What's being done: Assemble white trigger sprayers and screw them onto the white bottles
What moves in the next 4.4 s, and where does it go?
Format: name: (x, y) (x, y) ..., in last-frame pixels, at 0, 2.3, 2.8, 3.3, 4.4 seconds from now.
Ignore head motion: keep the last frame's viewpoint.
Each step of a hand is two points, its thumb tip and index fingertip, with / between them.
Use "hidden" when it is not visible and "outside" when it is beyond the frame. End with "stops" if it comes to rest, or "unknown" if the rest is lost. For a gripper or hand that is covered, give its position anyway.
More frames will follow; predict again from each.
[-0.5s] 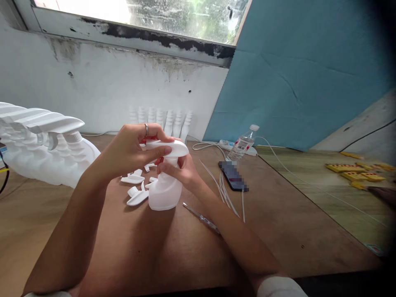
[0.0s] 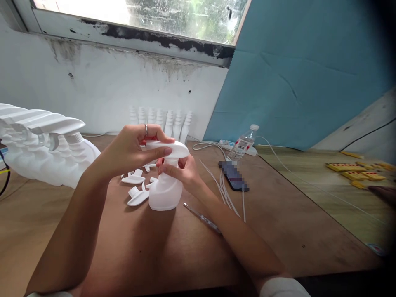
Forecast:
white spray bottle with trigger head: (165, 184) hidden hidden (29, 187) (29, 187)
white trigger sprayer: (137, 196) (137, 196) (137, 196) (137, 196) (171, 202)
right hand: (162, 169)/(164, 160) (204, 145)/(192, 129) (236, 125)/(224, 125) (196, 154)/(192, 157) (184, 186)/(182, 187)

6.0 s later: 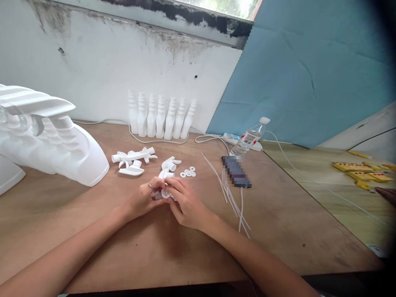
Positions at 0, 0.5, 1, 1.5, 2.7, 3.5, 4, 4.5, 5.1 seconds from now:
white trigger sprayer: (165, 193) (172, 195) (173, 195) (173, 195) (168, 196) (170, 230) (172, 234) (268, 164) hidden
white plastic bottle: (133, 115) (133, 115) (133, 115) (133, 115) (133, 115) (133, 115) (134, 114) (131, 95) (152, 123)
thin white dip tube: hidden (206, 159) (216, 162) (211, 157) (186, 158) (174, 180) (171, 187) (185, 152) (294, 106)
left hand: (167, 197)/(162, 189) (168, 200)/(166, 189) (169, 199)/(167, 190) (169, 200)/(170, 187) (170, 197)/(169, 185) (160, 136)/(158, 149) (137, 107)/(137, 105) (133, 96)/(132, 89) (151, 135)/(158, 136)
right hand: (171, 199)/(160, 191) (206, 172)/(206, 170) (218, 165)/(217, 166) (190, 178)/(190, 180) (170, 188)/(170, 186) (172, 207)/(159, 205) (166, 220)/(159, 214) (226, 151)/(221, 131) unknown

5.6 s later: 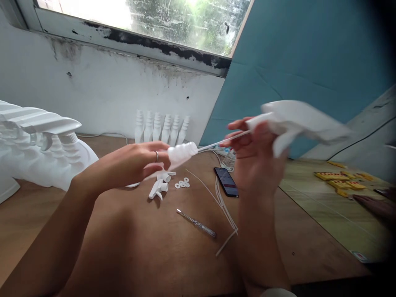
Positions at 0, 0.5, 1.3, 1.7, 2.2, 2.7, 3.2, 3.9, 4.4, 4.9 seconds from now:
white trigger sprayer: (296, 122) (185, 157) (153, 153) (154, 153) (150, 157) (151, 159) (153, 163) (153, 165) (154, 160) (156, 163)
white plastic bottle: (160, 162) (156, 203) (149, 200) (149, 199) (148, 200) (148, 202) (149, 205) (148, 207) (149, 205) (153, 204)
left hand: (160, 168)/(167, 170) (153, 195)/(165, 195) (150, 158)/(160, 146) (154, 153)/(160, 144) (148, 164)/(151, 152) (150, 161)/(152, 156) (152, 166)/(153, 163) (152, 167)/(149, 167) (153, 171)/(165, 160) (138, 236)/(137, 236)
right hand: (259, 122)/(247, 125) (164, 160)/(177, 161) (146, 176)/(150, 161) (156, 175)/(148, 169) (151, 175)/(147, 164) (144, 176)/(148, 157) (145, 179)/(145, 170) (151, 180)/(149, 170) (141, 183)/(144, 173) (145, 195)/(140, 180)

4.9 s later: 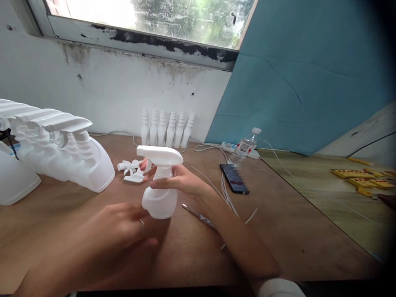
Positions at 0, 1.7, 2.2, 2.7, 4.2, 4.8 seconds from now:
white trigger sprayer: (161, 157) outside hidden hidden hidden hidden
white plastic bottle: (160, 197) (35, 183) stops
white trigger sprayer: hidden (137, 167) (137, 167) (135, 160) (166, 201) (167, 201)
left hand: (146, 225)/(145, 225) (85, 148)/(74, 139) (141, 150)/(140, 146) (143, 161)/(136, 157) (167, 207)/(169, 202) (167, 207)/(166, 201)

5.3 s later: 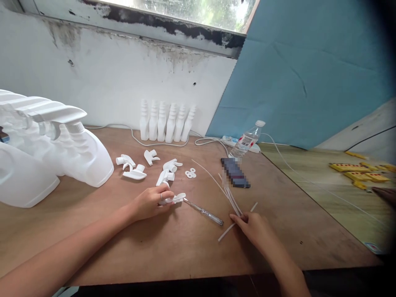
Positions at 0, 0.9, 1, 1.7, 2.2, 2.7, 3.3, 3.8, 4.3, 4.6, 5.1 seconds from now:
white trigger sprayer: (173, 198) (171, 197) (171, 197) (169, 196) (170, 196) (167, 196) (167, 196) (166, 195) (167, 194) (169, 181) (210, 168)
thin white dip tube: (238, 220) (234, 164) (208, 165) (193, 161) (194, 156) (192, 161) (191, 160) (193, 162) (178, 156) (177, 243) (169, 117)
left hand: (171, 202)/(173, 200) (168, 204)/(170, 191) (168, 204)/(171, 191) (170, 204)/(172, 194) (170, 204)/(173, 193) (170, 204)/(173, 194) (170, 203)/(172, 195) (171, 204)/(173, 195) (170, 201)/(171, 193) (167, 186)/(170, 178) (205, 167)/(198, 164)
right hand: (234, 214)/(242, 228) (220, 177)/(221, 175) (203, 181)/(203, 180) (170, 188)/(170, 191) (172, 187)/(173, 191) (170, 188)/(174, 193) (169, 189)/(173, 194) (168, 190)/(171, 195) (169, 189)/(169, 189) (186, 173)/(184, 185) (198, 173)/(197, 159)

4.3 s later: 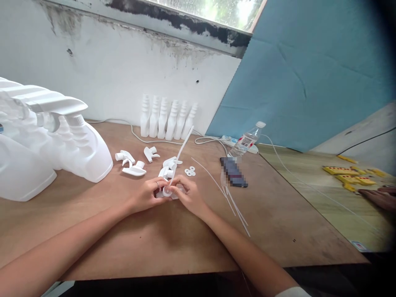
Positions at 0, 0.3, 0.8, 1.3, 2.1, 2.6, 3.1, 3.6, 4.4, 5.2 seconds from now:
white trigger sprayer: (169, 191) (171, 179) (207, 167) (220, 162) (237, 157) (231, 158) (231, 156) (224, 122) (180, 140) (178, 139)
thin white dip tube: (180, 154) (177, 240) (173, 114) (193, 131) (199, 125) (196, 131) (199, 141) hidden hidden hidden
white plastic bottle: (145, 117) (145, 117) (145, 117) (148, 119) (144, 114) (149, 117) (155, 128) (170, 155) (170, 183) (172, 179)
left hand: (171, 198)/(172, 191) (168, 184)/(172, 176) (208, 166)/(200, 163) (156, 128)/(152, 123) (134, 127)/(132, 116) (133, 123)/(135, 113) (133, 126)/(143, 117) (148, 158)/(154, 154) (184, 143)/(190, 125) (182, 136)/(184, 131)
right hand: (171, 187)/(170, 186) (188, 171)/(185, 183) (200, 172)/(200, 157) (222, 159)/(212, 155) (225, 156)/(227, 150) (220, 158)/(223, 151) (218, 159)/(223, 151) (217, 136)/(219, 130) (175, 151)/(181, 143) (173, 154)/(175, 146)

